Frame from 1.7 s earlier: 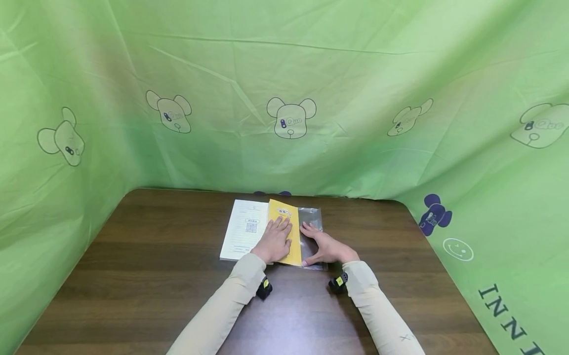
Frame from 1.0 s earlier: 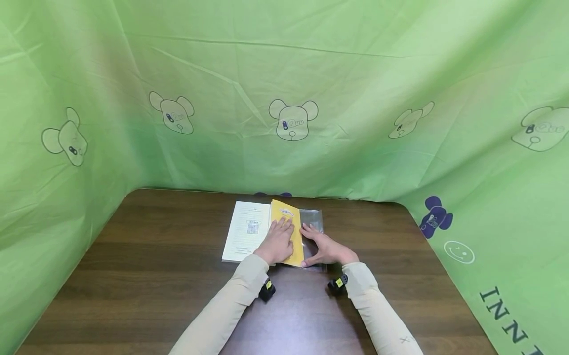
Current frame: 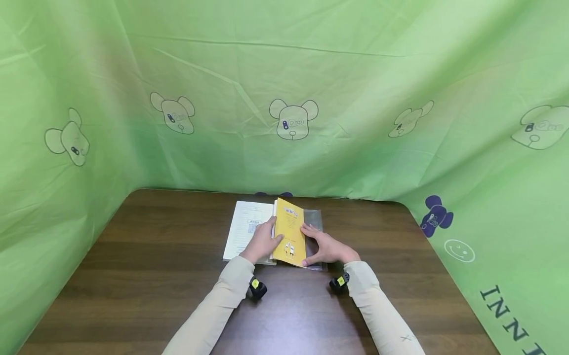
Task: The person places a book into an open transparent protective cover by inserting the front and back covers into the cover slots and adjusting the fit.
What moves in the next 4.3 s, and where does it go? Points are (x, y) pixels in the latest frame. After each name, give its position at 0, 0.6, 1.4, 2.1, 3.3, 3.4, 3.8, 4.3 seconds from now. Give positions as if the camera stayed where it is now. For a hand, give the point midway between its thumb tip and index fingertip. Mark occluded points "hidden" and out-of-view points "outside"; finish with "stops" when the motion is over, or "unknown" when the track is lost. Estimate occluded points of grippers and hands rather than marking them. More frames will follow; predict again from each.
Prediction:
left hand: (285, 226) (289, 228) (293, 230) (293, 236) (294, 240) (294, 239) (292, 237) (289, 235)

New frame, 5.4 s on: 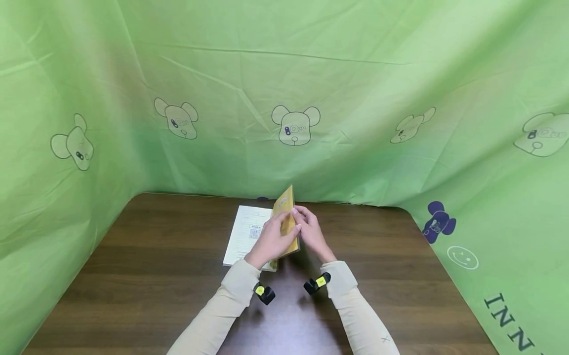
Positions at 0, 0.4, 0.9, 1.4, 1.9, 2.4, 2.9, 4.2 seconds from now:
yellow paperback book: (264, 236) (258, 237) (259, 236) (255, 235) (260, 238) (272, 240) (281, 240) (285, 241)
transparent plastic book cover: (287, 223) (277, 225) (265, 233) (258, 235) (262, 238) (273, 240) (282, 240) (286, 241)
left hand: (301, 218) (289, 215) (262, 217) (242, 229) (248, 239) (262, 242) (271, 245) (275, 246)
right hand: (297, 210) (292, 207) (275, 215) (269, 229) (277, 231) (287, 232) (295, 232) (311, 221)

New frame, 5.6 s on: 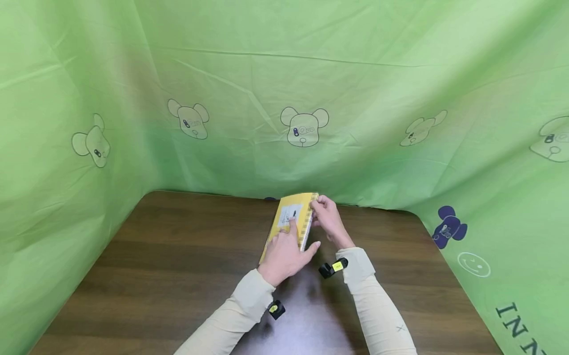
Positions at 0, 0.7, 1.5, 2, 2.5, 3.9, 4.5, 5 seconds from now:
yellow paperback book: (290, 226) (297, 211) (292, 224) (289, 231) (288, 233) stops
transparent plastic book cover: (291, 226) (297, 211) (292, 224) (289, 231) (288, 233) stops
left hand: (308, 231) (299, 225) (284, 229) (270, 229) (270, 230) (272, 237) stops
right hand: (317, 207) (310, 208) (318, 219) (316, 224) (314, 227) (314, 229) (311, 234) (314, 236)

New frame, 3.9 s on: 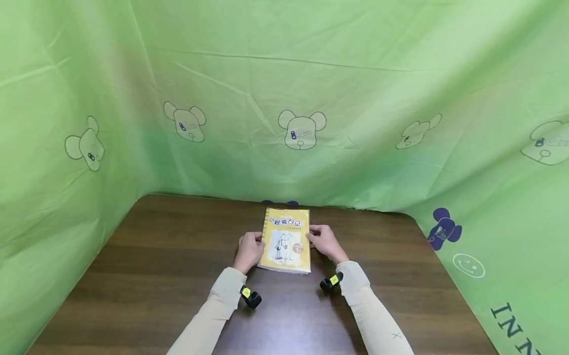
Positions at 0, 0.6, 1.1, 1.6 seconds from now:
left hand: (269, 240) (270, 243) (268, 240) (251, 222)
right hand: (312, 232) (309, 237) (312, 239) (343, 226)

